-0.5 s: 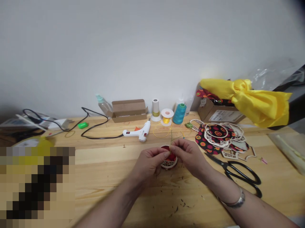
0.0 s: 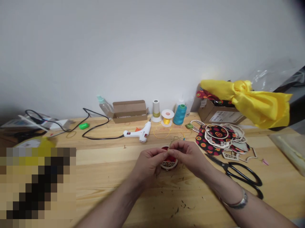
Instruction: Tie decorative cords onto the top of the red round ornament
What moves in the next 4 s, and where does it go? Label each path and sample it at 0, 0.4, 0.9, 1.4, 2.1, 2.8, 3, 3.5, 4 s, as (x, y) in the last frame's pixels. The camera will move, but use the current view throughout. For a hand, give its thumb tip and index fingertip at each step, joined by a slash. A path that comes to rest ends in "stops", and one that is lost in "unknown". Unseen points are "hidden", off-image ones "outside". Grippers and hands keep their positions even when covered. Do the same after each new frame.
thin gold cord with teal tassel: (172, 143) (173, 142) (174, 143) (172, 143) (171, 146) (165, 142) (164, 143) (168, 144) (175, 145)
left hand: (170, 152)/(172, 154) (168, 150)/(170, 151) (172, 163)/(175, 166) (170, 155)/(173, 148) (172, 157)/(173, 161) (166, 148)/(167, 150) (164, 148)/(166, 151) (169, 152)/(170, 153) (173, 159)/(174, 161)
right hand: (168, 151)/(170, 153) (172, 149)/(173, 153) (174, 143)/(177, 147) (170, 151)/(173, 155) (169, 156)/(173, 158) (170, 155)/(172, 160) (165, 168)/(166, 172) (168, 149)/(168, 151) (176, 140)/(178, 145)

